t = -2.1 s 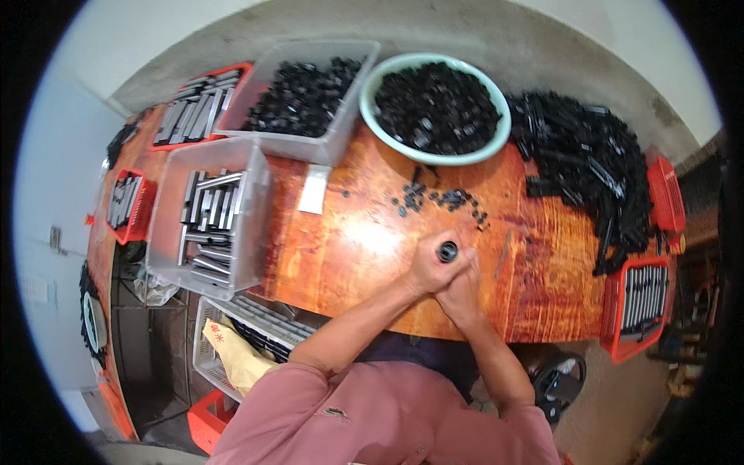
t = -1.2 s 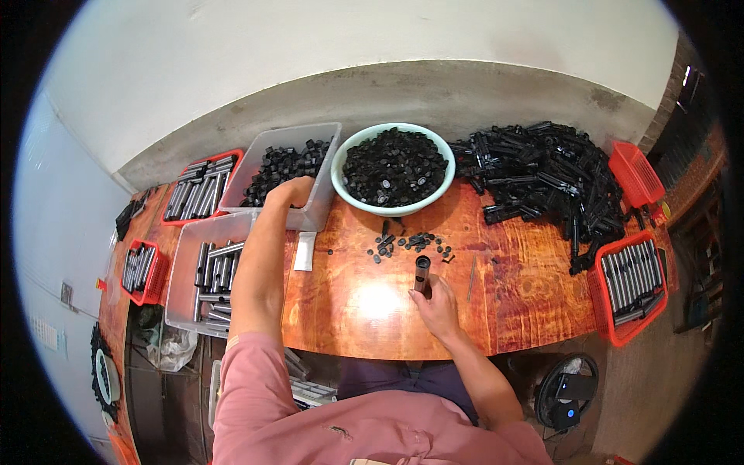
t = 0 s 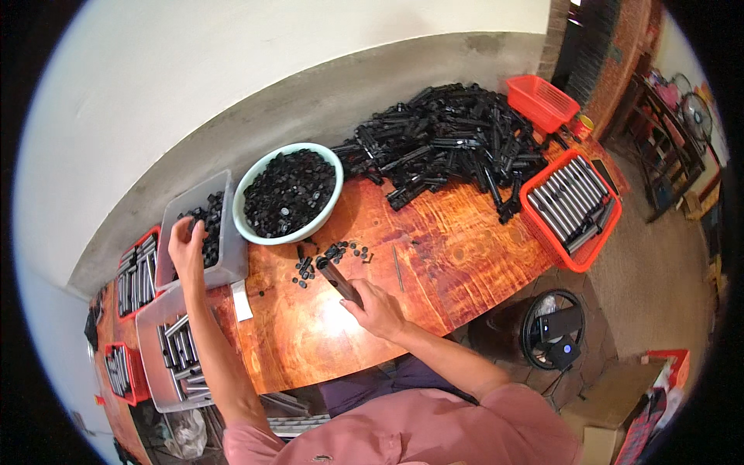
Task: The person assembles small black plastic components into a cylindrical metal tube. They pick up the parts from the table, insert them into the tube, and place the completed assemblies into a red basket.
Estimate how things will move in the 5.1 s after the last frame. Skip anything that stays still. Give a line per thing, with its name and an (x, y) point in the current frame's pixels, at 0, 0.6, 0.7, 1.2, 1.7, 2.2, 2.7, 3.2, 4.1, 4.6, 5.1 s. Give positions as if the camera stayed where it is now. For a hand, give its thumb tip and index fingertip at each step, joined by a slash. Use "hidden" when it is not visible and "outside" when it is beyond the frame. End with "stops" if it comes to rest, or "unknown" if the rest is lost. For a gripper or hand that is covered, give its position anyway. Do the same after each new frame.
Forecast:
gray metal tube: (342, 285) (330, 293) (335, 292) (343, 294) (351, 298) stops
black round end cap: (194, 221) (296, 271) (301, 272) (311, 280) (329, 287) (327, 286) (323, 288) (329, 286) (328, 284) (323, 282) (330, 289)
left hand: (199, 225)/(195, 217) (292, 274)/(295, 257) (297, 276)/(301, 258) (300, 284)/(313, 261) (329, 299)/(336, 272) (321, 293)/(328, 274) (303, 279)/(330, 273) (322, 273)/(343, 269) (319, 274)/(336, 272) (309, 275)/(324, 269) (324, 281)/(342, 268)
right hand: (344, 301)/(351, 285) (342, 311)/(346, 293) (347, 309)/(349, 291) (354, 309)/(355, 293) (357, 310)/(358, 295) (356, 312)/(359, 297) (358, 314)/(359, 296) (368, 311)/(364, 292) (361, 310)/(368, 300) stops

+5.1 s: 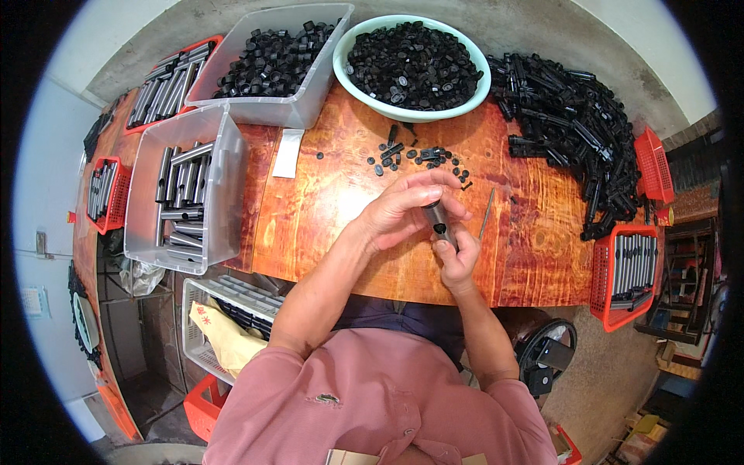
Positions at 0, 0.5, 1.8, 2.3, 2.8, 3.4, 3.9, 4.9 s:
gray metal tube: (438, 219) (441, 224) (437, 229) (439, 257) (441, 240) (443, 250) (448, 272) (441, 263)
black round end cap: (430, 200) (428, 197) hidden hidden (440, 231) (442, 247) (448, 271) (443, 239)
left hand: (433, 189)/(453, 184) (416, 190)/(441, 190) (430, 191)/(442, 207) (439, 217)/(453, 219) (456, 245)/(456, 222) (475, 246)/(457, 251) (481, 283)/(456, 287) (441, 226)/(465, 260)
right hand: (435, 239)/(436, 230) (431, 238)/(440, 223) (424, 235)/(434, 226) (416, 273)/(420, 242) (420, 247)/(424, 237) (414, 271)/(416, 245) (411, 284)/(418, 266) (411, 287)/(428, 285)

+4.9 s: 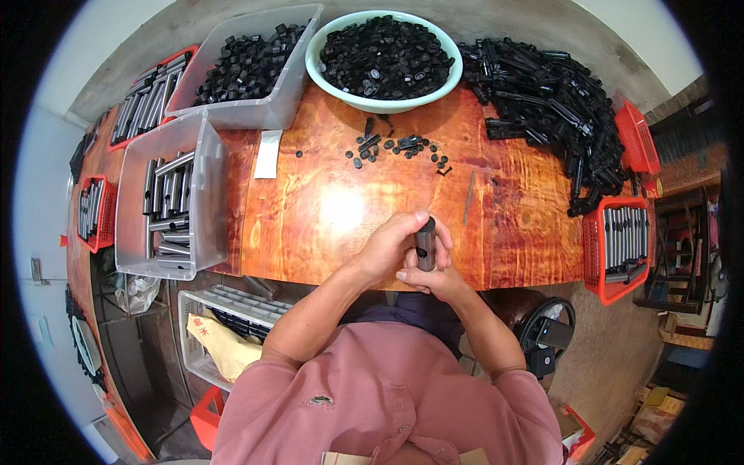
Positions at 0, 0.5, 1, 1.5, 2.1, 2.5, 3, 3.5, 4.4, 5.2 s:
gray metal tube: (425, 249) (421, 232) (367, 215) (378, 215) (377, 218) (371, 216) stops
black round end cap: (425, 224) (402, 242) (382, 257) stops
black plastic clip piece: (409, 143) (409, 143) (409, 143) (410, 144) (425, 167) (428, 167) (467, 131) hidden hidden hidden
left hand: (421, 210)/(449, 244) (403, 183)/(439, 206) (351, 187)/(373, 185) (369, 194)/(382, 185) (360, 196)/(381, 184) (353, 196)/(375, 183) stops
right hand: (399, 275)/(415, 273) (409, 257)/(416, 272) (428, 213)/(428, 212) (420, 149)/(421, 134) (436, 177)/(440, 160) (437, 175)/(444, 160) (474, 138)/(480, 127) (448, 175)/(455, 159) (379, 162)/(376, 148) (401, 157)/(405, 144)

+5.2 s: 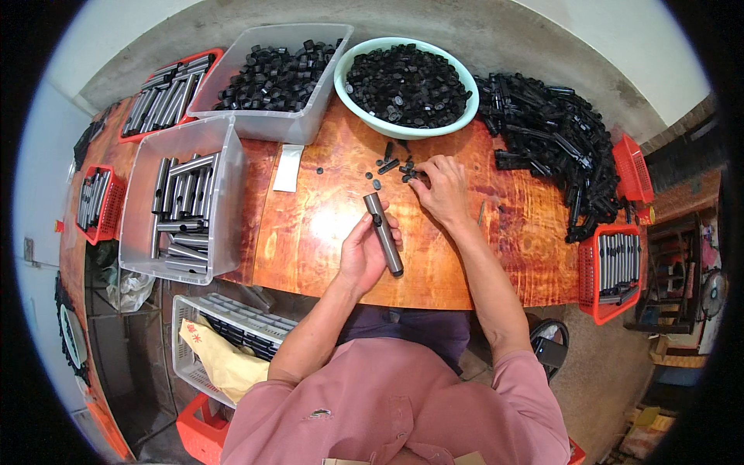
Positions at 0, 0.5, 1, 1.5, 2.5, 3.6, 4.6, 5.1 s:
gray metal tube: (384, 234) (384, 235) (384, 234) (383, 233) (386, 236) (401, 240) (401, 243) (392, 252)
black round end cap: (398, 273) (398, 275) (397, 272) (398, 272) (398, 275) (398, 283) (399, 284) (383, 293)
small black oval button: hidden hidden hidden hidden (425, 178) (425, 206) (403, 228) hidden
short black plastic strip: (388, 166) (386, 168) (394, 165) (404, 164) stops
left hand: (368, 213)/(387, 203) (369, 215)/(386, 205) (369, 215)/(386, 205) (369, 214)/(386, 204) (373, 216)/(390, 206) (395, 233)/(407, 212) (395, 224)/(405, 213) (391, 223)/(406, 229)
right hand: (416, 181)/(421, 169) (400, 166)/(392, 150) (412, 166)/(407, 159) (416, 182)/(417, 165) (429, 182)/(436, 177) (434, 210)/(433, 200) (411, 236)/(410, 223) (409, 236)/(410, 225)

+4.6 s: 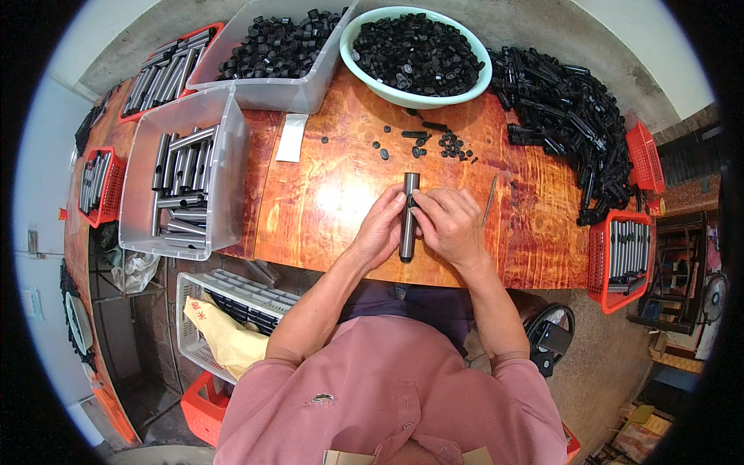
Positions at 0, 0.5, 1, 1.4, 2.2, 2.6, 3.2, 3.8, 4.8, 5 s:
gray metal tube: (409, 216) (400, 225) (404, 223) (404, 225) (422, 248) (410, 248) (409, 243) (411, 209) (400, 216) (398, 219)
black round end cap: (406, 259) (389, 269) (396, 267) (393, 268) (429, 238) (415, 261) (397, 288) hidden hidden hidden
left hand: (403, 196)/(414, 185) (399, 195)/(415, 202) (404, 192)/(417, 198) (410, 197)/(421, 200) (425, 260)/(428, 226) (413, 228)/(426, 221) (419, 230)/(425, 211) (405, 219)/(416, 198) (411, 221)/(406, 208) (404, 225)/(403, 213)
right hand: (419, 208)/(419, 194) (417, 208)/(419, 197) (422, 206)/(419, 200) (425, 204)/(424, 201) (431, 200)/(427, 202) (429, 201)/(425, 203) (434, 200)/(430, 201) (427, 204)/(422, 194) (408, 171)/(412, 171) (406, 174)/(413, 173)

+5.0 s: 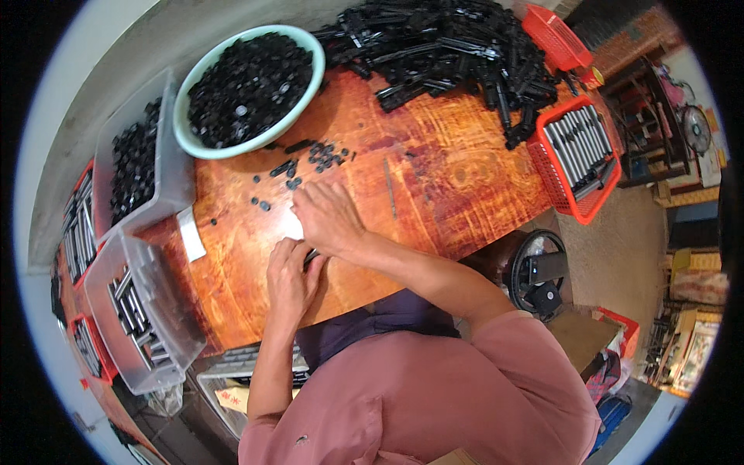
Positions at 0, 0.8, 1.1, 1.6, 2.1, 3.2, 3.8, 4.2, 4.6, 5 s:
gray metal tube: (312, 255) (294, 252) (318, 253) (333, 269) (350, 277) (367, 299) (368, 309) (375, 304) (542, 184) (597, 127)
black round end cap: hidden (317, 294) (339, 298) (318, 237) (326, 252) (331, 278) (340, 294) (344, 284) (527, 159) hidden
small black oval button: hidden (285, 234) (311, 235) hidden hidden (350, 294) (360, 299) (367, 303) hidden hidden
left hand: (321, 256)/(313, 246) (270, 234)/(289, 221) (297, 234)/(311, 217) (335, 265)/(326, 233) (357, 278)/(337, 248) (321, 282)/(317, 259) (345, 309)/(355, 288) (356, 299)/(355, 276) (384, 262)/(384, 240) (383, 264)/(385, 257)
right hand: (296, 208)/(303, 203) outside outside (448, 385)/(445, 367) (366, 304)/(362, 265) (384, 318)/(384, 296) (366, 319)/(373, 303) (374, 330)/(367, 304) (545, 210)/(552, 192) (597, 136)/(605, 129)

